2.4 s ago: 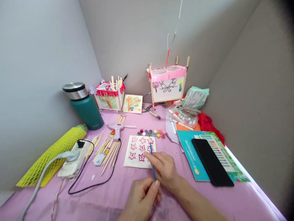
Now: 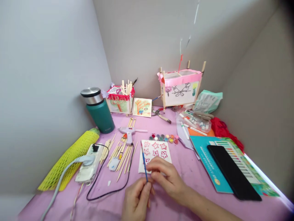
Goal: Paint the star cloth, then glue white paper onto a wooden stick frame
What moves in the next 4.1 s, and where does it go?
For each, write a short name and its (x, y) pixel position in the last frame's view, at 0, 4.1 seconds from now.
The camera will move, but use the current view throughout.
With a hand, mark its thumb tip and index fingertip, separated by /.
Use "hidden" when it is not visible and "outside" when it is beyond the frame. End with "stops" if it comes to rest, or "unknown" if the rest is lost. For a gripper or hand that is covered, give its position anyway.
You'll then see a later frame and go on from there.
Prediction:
right hand: (152, 171)/(146, 171) (169, 155)/(167, 156)

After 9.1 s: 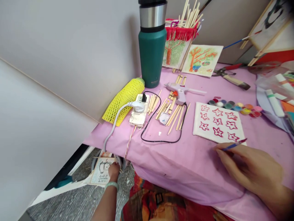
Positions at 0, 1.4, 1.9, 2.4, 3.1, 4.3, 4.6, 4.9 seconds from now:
blue paintbrush: (231, 146) (180, 182) (114, 194) (118, 188) (119, 186) (119, 185) (119, 185) (123, 184)
wooden stick frame with dashed S pattern on white paper: hidden (105, 173) (106, 174) (110, 175) (114, 170) (114, 169) (115, 165) (108, 168)
left hand: (119, 164)/(116, 162) (102, 192)/(102, 181) (101, 196)/(102, 183) (104, 196)/(105, 181) (112, 178)/(112, 170) (110, 175)/(108, 168) (107, 172)/(107, 165) (100, 176)/(99, 168)
right hand: (218, 152)/(216, 149) (174, 214)/(172, 219) (124, 207)/(124, 209) (125, 200)/(127, 204) (129, 200)/(127, 200) unknown

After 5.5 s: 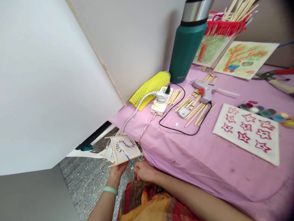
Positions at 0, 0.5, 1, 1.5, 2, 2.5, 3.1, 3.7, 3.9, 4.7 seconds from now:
left hand: (118, 152)/(120, 148) (118, 150)/(121, 147) (121, 152)/(121, 146) (121, 152)/(121, 146) (124, 151)/(122, 146) (123, 150)/(122, 144) (120, 151)/(123, 146) (122, 151)/(123, 146) (121, 153)/(123, 147) (124, 154)/(124, 147)
right hand: (135, 171)/(133, 175) (135, 169)/(133, 174) (135, 169)/(134, 173) (135, 169)/(134, 173) (135, 167)/(135, 171) (136, 165)/(134, 169) (137, 165)/(136, 168) (135, 166)/(134, 172) (135, 164)/(134, 171) (136, 166)/(135, 169)

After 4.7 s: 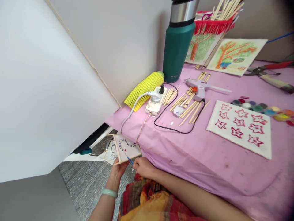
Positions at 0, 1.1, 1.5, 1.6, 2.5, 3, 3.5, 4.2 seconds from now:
blue paintbrush: (130, 161) (132, 162) (140, 171) (138, 168) (223, 164) (268, 160) outside outside
left hand: (123, 155)/(123, 148) (121, 154)/(120, 148) (115, 155)/(118, 154) (117, 157)/(119, 156) (217, 142)/(212, 138) (262, 129)/(237, 131) outside outside
right hand: (135, 167)/(134, 170) (134, 165)/(133, 171) (135, 165)/(133, 170) (135, 164)/(133, 170) (228, 171)/(219, 184) (280, 182)/(271, 186) outside outside

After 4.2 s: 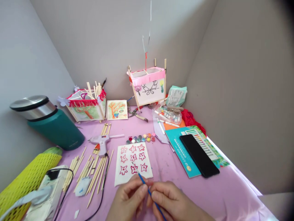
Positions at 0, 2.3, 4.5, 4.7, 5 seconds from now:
right hand: (148, 191)/(148, 209) (217, 165)/(204, 156) (196, 155)/(206, 147) (191, 158)/(191, 153) (147, 210)/(141, 204)

